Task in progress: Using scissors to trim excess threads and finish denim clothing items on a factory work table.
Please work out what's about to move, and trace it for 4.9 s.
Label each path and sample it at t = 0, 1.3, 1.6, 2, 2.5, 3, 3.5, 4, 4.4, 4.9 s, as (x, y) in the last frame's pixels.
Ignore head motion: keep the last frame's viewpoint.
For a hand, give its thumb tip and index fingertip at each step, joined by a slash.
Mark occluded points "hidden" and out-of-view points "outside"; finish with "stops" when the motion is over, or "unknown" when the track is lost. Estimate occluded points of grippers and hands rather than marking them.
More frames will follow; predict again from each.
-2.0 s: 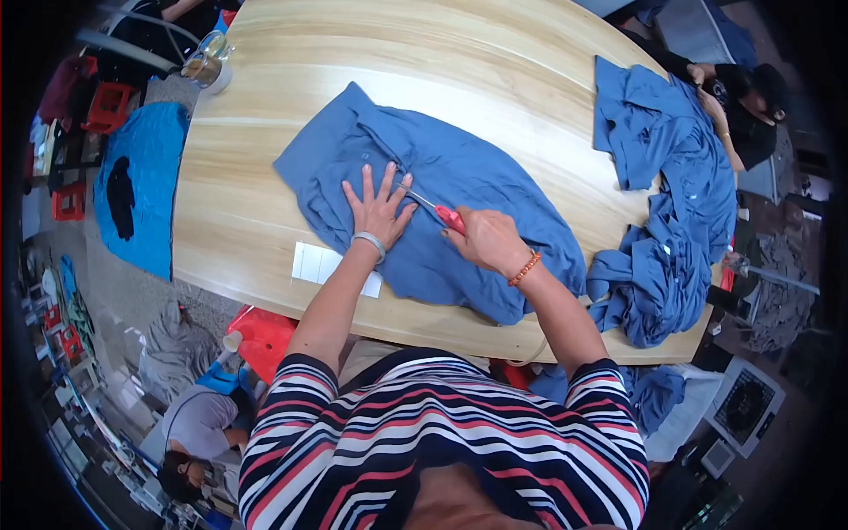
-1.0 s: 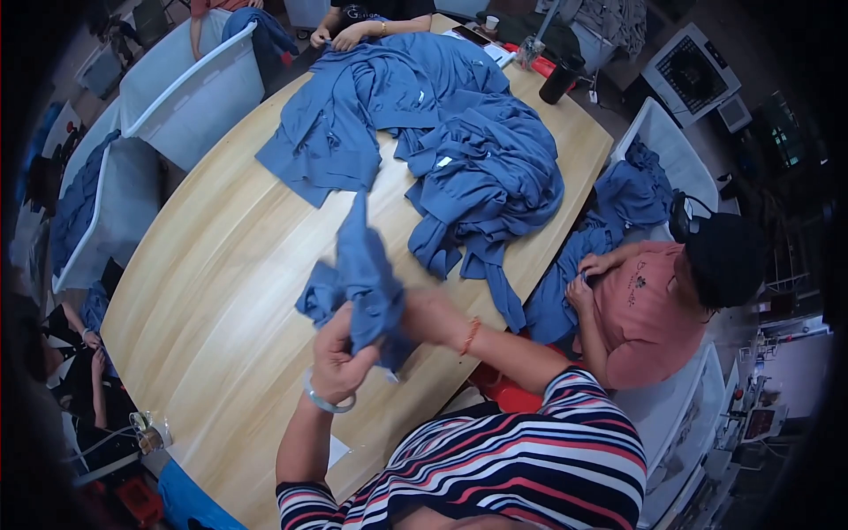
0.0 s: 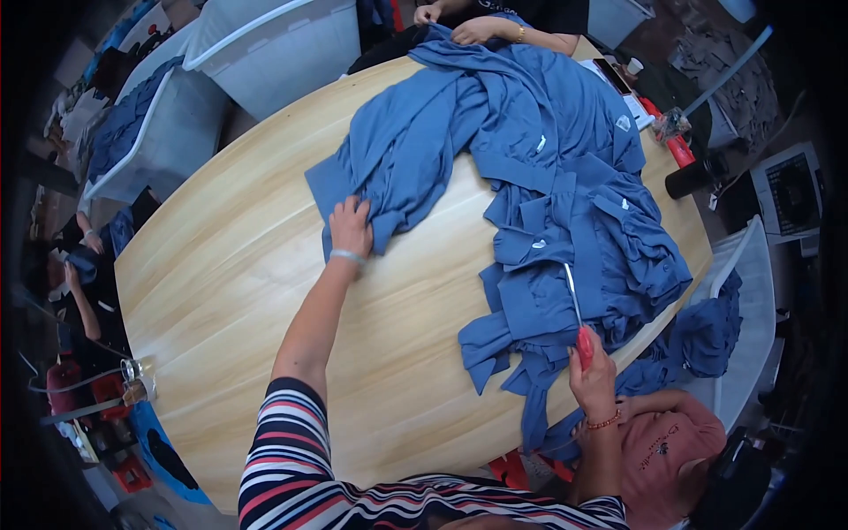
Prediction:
red-handled air blow gun: (583, 339) (296, 324) (392, 388) (343, 441) (323, 435) (315, 430) (286, 429) (312, 429) (314, 446) (316, 444)
blue shirt: (404, 148) (269, 387) (300, 410) (314, 400) (316, 404) (312, 401) (314, 392) (306, 409) (300, 404) (300, 404)
blue shirt: (325, 185) (224, 436) (223, 407) stops
left hand: (364, 223)/(368, 201) (321, 447)/(307, 431) (306, 449)/(297, 443) (273, 402)/(282, 400) (280, 402)/(284, 405) (274, 406)/(281, 406) (265, 402)/(270, 404) (290, 429)/(278, 415) (330, 433)/(310, 417) (324, 433)/(311, 419)
right hand: (577, 350)/(587, 325) (298, 341)/(298, 312) (389, 403)/(388, 377) (353, 454)/(336, 432) (329, 447)/(324, 426) (322, 443)/(320, 424) (295, 439)/(301, 426) (319, 443)/(320, 427) (322, 455)/(321, 439) (327, 455)/(324, 439)

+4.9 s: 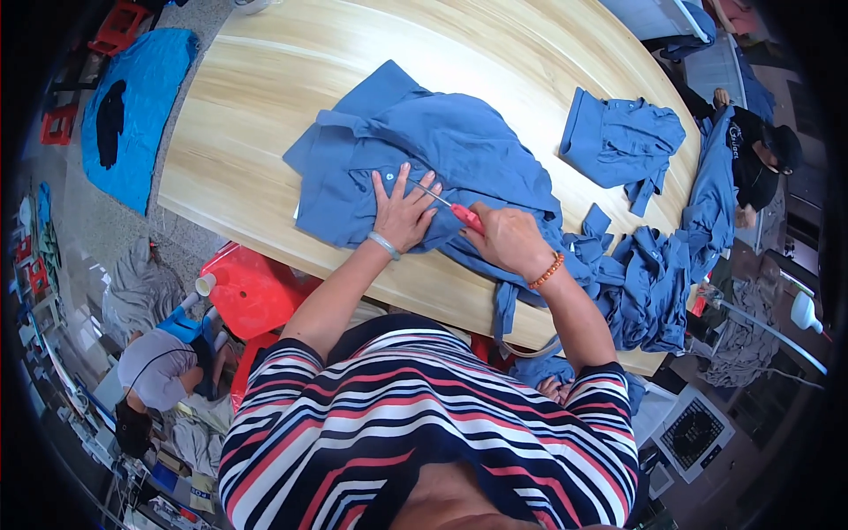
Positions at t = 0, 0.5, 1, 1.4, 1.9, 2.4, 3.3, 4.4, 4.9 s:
red-handled air blow gun: (462, 213) (458, 232) (481, 259) (483, 248) outside (522, 186) (514, 282) (536, 240) (438, 201)
blue shirt: (448, 166) (449, 170) (446, 176) (477, 202) outside (345, 3) stops
blue shirt: (379, 87) (379, 87) (379, 87) (379, 87) (379, 87) (415, 162) (454, 179) (438, 207) (438, 207)
left hand: (429, 208)/(436, 186) (399, 186)/(396, 170) (361, 137)/(369, 130) (430, 188)/(438, 165) unknown
right hand: (468, 232)/(479, 217) (465, 248)/(473, 231) (480, 277)/(486, 260) (483, 252)/(489, 238) (591, 22)/(608, 13) (508, 205)/(526, 168) (516, 294)/(518, 278) (529, 250)/(538, 230) (447, 216)/(458, 205)

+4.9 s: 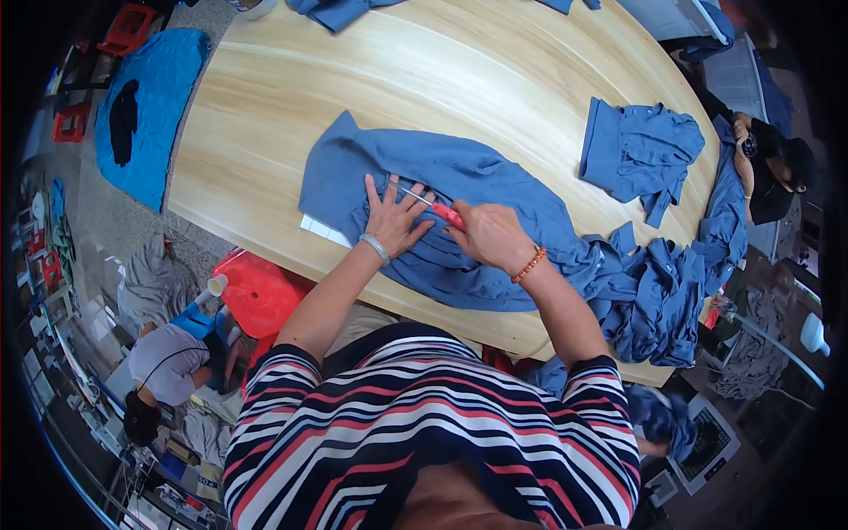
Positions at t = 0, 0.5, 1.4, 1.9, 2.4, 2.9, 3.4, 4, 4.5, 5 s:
red-handled air blow gun: (444, 212) (519, 195) (519, 193) (471, 236) (487, 221) (430, 188) (435, 178) (493, 224) (561, 251) (570, 277)
blue shirt: (444, 215) (447, 215) (439, 213) (440, 215) (440, 215) (440, 215) (440, 215) (440, 215) (543, 156) outside
left hand: (426, 221)/(431, 195) (361, 169)/(358, 166) (303, 177)/(299, 170) (405, 210)/(408, 182) (409, 176)/(404, 145) (407, 190)/(408, 165) (402, 183)/(405, 158) (418, 220)/(418, 156) (462, 40)/(465, 25) (547, 38)/outside
right hand: (453, 227)/(465, 216) (506, 202)/(503, 197) (505, 200)/(503, 198) (472, 250)/(480, 233) (482, 236)/(489, 219) (435, 204)/(451, 193) (437, 196)/(453, 185) (485, 239)/(495, 223) (552, 260)/(560, 255) (565, 283)/(569, 276)

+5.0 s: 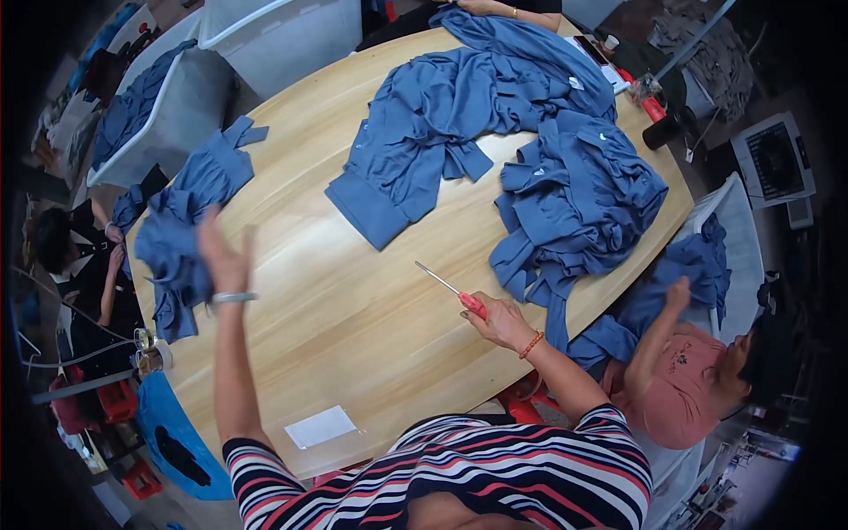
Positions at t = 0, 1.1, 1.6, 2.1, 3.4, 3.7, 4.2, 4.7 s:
red-handled air blow gun: (469, 302) (505, 294) (429, 248) (424, 247) (451, 351) (413, 376) (401, 386) (395, 380)
blue shirt: (444, 99) (433, 187) (357, 278) (345, 270) (376, 268) (391, 250) (386, 236) (391, 239)
left hand: (245, 234)/(213, 215) (391, 302)/(391, 289) (324, 385)/(317, 363) (277, 353)/(274, 346) (378, 353)/(356, 336) (351, 329)/(342, 321) (348, 312)/(343, 300) (345, 310)/(344, 300)
right hand: (466, 314)/(470, 300) (501, 304)/(502, 289) (441, 263)/(434, 235) (426, 267)/(421, 245) (447, 362)/(452, 351) (418, 388)/(427, 384) (404, 405)/(418, 395) (404, 397)/(415, 387)

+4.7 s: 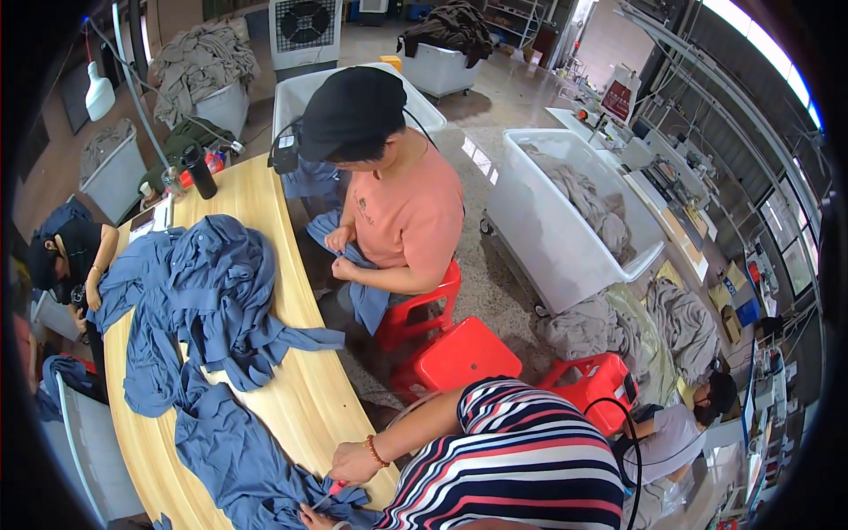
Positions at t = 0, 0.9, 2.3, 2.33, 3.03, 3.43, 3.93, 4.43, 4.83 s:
red-handled air blow gun: (335, 489) (339, 460) (255, 433) (254, 432) (265, 464) (271, 509) (196, 461) (252, 416) (289, 456)
blue shirt: (241, 457) (250, 485) (222, 497) (220, 503) outside outside stops
blue shirt: outside outside outside outside outside outside outside (263, 485) (263, 485)
left hand: (310, 503)/(304, 502) (313, 502)/(315, 503) outside outside unknown
right hand: (354, 485)/(348, 473) (348, 463)/(341, 454) (265, 441)/(260, 431) (262, 439)/(257, 429) (273, 468)/(265, 461) (281, 505)/(258, 514) (212, 470)/(202, 464) (261, 417)/(248, 417) (292, 452)/(283, 447)

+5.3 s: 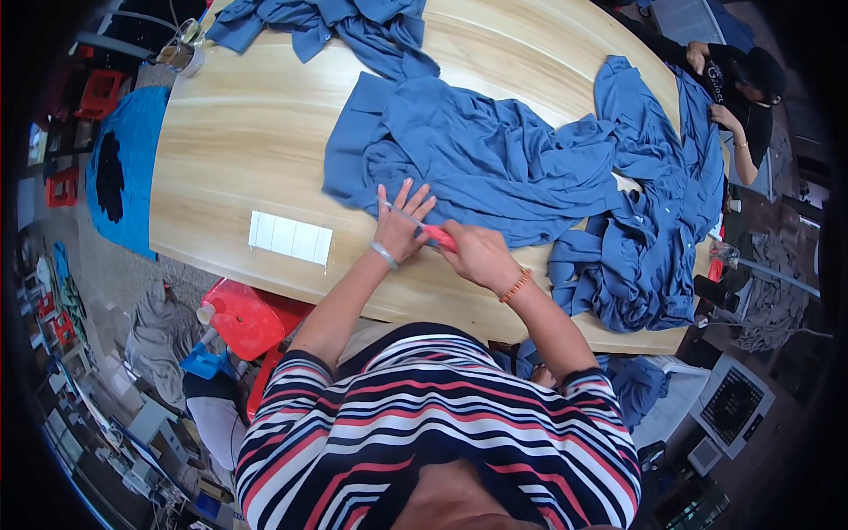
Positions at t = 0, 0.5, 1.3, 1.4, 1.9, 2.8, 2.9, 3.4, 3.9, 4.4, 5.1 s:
red-handled air blow gun: (436, 235) (459, 198) (457, 206) (466, 246) (518, 265) (594, 292) (587, 283) (527, 227) (584, 194) (619, 207) (466, 227)
blue shirt: (464, 159) (464, 159) (472, 155) (468, 158) (639, 255) (626, 268) stops
bunch of blue shirts: (636, 117) (636, 117) (636, 117) (636, 117) (636, 117) (611, 136) (589, 135) (458, 163) (436, 166) (432, 167) (438, 154)
left hand: (428, 234)/(434, 200) (437, 203)/(438, 168) (405, 189)/(410, 158) (388, 175)/(395, 156) (593, 323)/(612, 327) (551, 144)/(569, 136) (525, 158)/(542, 152) (355, 213)/(366, 202) (308, 228)/(316, 214) (291, 221)/(294, 208) (329, 222)/(322, 196)
right hand: (440, 247)/(447, 233) (459, 212)/(474, 206) (458, 226)/(471, 224) (465, 262)/(476, 260) (610, 287)/(630, 280) (589, 294)/(605, 279) (576, 286)/(594, 269) (518, 239)/(533, 216) (572, 199)/(581, 189) (610, 204)/(609, 211) (463, 243)/(464, 211)

